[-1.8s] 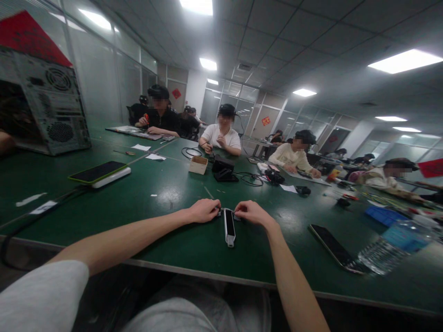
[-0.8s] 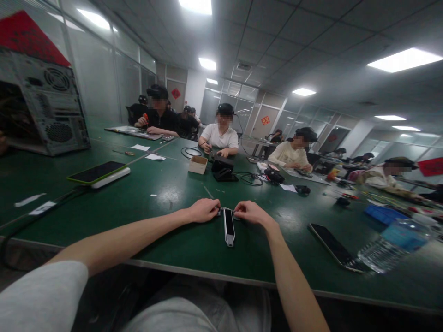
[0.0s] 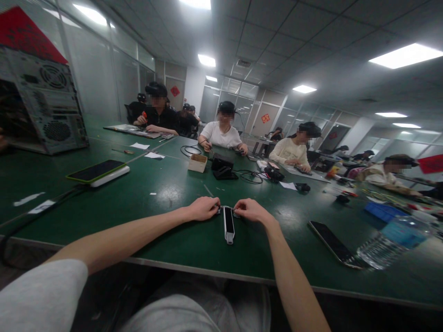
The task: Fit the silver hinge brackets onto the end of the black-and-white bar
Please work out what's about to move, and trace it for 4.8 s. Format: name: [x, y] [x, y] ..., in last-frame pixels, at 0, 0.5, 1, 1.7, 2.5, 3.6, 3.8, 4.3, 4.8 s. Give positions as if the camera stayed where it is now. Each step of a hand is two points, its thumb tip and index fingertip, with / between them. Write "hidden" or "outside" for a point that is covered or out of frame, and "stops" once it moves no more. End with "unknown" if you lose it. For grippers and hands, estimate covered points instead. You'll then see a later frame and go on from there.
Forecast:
right hand: [236, 212]/[235, 213] [236, 212]/[235, 212] [236, 212]/[235, 212] [236, 211]/[235, 212] [236, 209]/[235, 212] [235, 202]/[237, 211] [234, 203]/[237, 212] [254, 212]/[257, 214] [247, 213]/[249, 213]

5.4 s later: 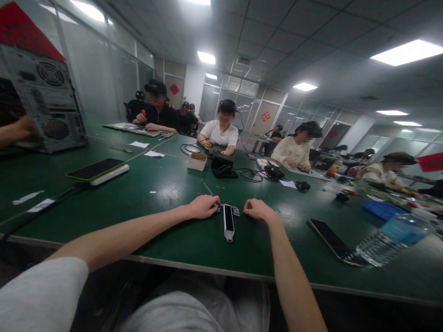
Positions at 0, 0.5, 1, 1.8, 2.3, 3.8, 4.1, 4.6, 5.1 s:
right hand: [246, 213]/[246, 212] [247, 213]/[246, 213] [242, 214]/[241, 214] [241, 209]/[241, 210] [222, 200]/[220, 202] [239, 202]/[238, 204] [241, 207]/[237, 208] [240, 209]/[237, 209] [238, 210]/[236, 210]

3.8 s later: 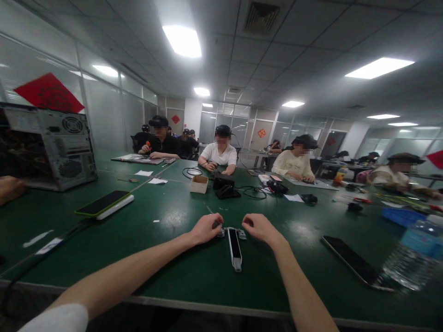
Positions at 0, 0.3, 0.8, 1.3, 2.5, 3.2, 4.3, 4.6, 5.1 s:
right hand: [244, 224]/[244, 226] [247, 229]/[244, 231] [247, 232]/[244, 232] [245, 232]/[243, 233] [278, 224]/[273, 224] [260, 225]/[260, 227] [225, 226]/[223, 228] stops

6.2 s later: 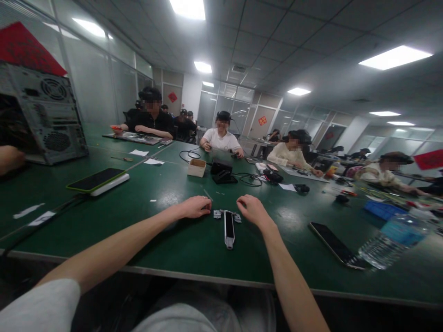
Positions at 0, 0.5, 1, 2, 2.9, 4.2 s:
left hand: [209, 212]/[209, 212] [217, 212]/[218, 211] [218, 212]/[219, 210] stops
right hand: [239, 203]/[237, 205] [239, 204]/[238, 206] [240, 214]/[237, 215] stops

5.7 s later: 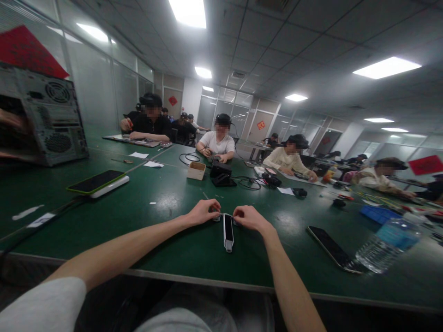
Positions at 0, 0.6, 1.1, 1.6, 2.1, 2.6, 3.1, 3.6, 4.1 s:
black-and-white bar with silver hinge brackets: [228, 231] [228, 231] [228, 231] [230, 232] [281, 210] [287, 214] stops
right hand: [237, 219]/[234, 220] [237, 219]/[234, 220] [237, 218]/[235, 219] [225, 227]/[231, 225] [280, 208]/[282, 207] [288, 213]/[285, 205] [286, 212]/[282, 204] stops

